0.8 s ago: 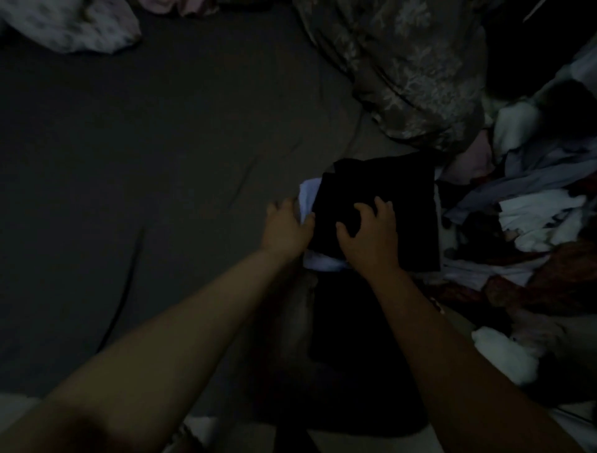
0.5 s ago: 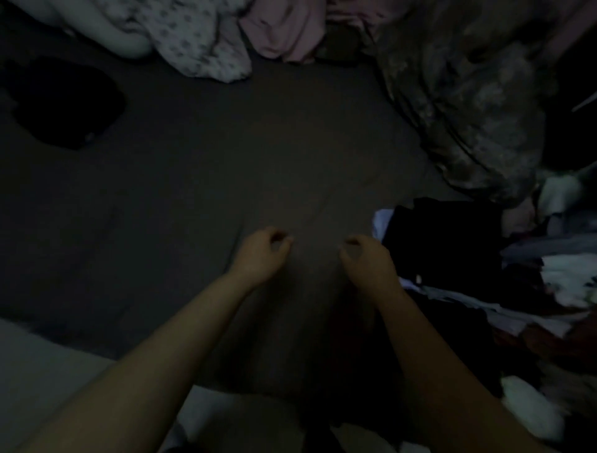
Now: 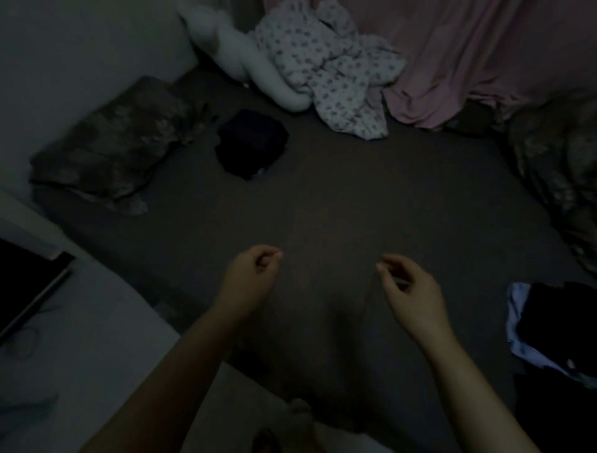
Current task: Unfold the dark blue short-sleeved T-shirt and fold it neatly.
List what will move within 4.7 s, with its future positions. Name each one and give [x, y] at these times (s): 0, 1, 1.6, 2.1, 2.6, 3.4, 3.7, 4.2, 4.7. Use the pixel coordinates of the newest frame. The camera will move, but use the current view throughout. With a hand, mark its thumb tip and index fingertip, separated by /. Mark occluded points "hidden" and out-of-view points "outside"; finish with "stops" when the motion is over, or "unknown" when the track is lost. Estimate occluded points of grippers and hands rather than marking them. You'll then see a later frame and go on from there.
stack of folded dark navy clothes: [252, 143] [252, 143] [252, 143] [250, 144] [247, 143] [252, 196] [238, 243] [240, 250] [337, 323]
left hand: [279, 255]/[281, 254] [217, 125]/[217, 109] [255, 147]/[257, 130] [255, 149]/[257, 132] [240, 131]/[236, 133] [250, 187]/[255, 194] [238, 233]/[248, 238] [243, 238]/[255, 231] [345, 307]/[359, 289]
right hand: [377, 268]/[378, 257] [247, 125]/[268, 139] [285, 145]/[280, 162] [268, 129]/[266, 141] [255, 134]/[252, 138] [260, 185]/[259, 194] [243, 230]/[244, 239] [255, 252]/[251, 248] [368, 343]/[356, 328]

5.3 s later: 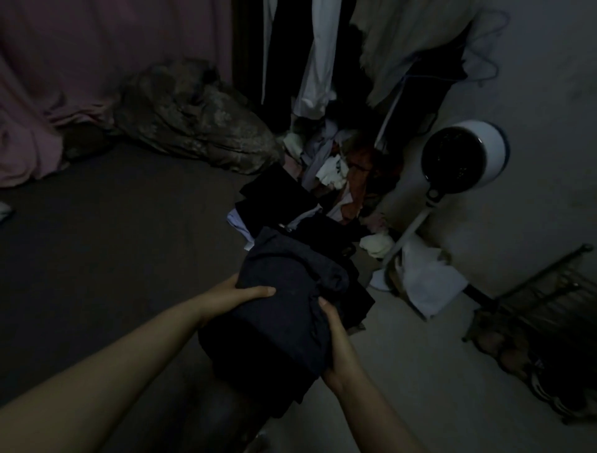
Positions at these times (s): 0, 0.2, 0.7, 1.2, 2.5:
stack of folded dark navy clothes: [282, 316] [289, 285] [255, 208] [240, 224] [241, 221]
left hand: [279, 288]/[271, 272] [288, 259]/[275, 253] [246, 196]/[225, 204] [238, 219]/[223, 230] [257, 217]/[239, 207]
right hand: [313, 300]/[294, 302] [312, 271]/[298, 282] [265, 186]/[261, 205] [245, 206]/[253, 206] [269, 206]/[266, 191]

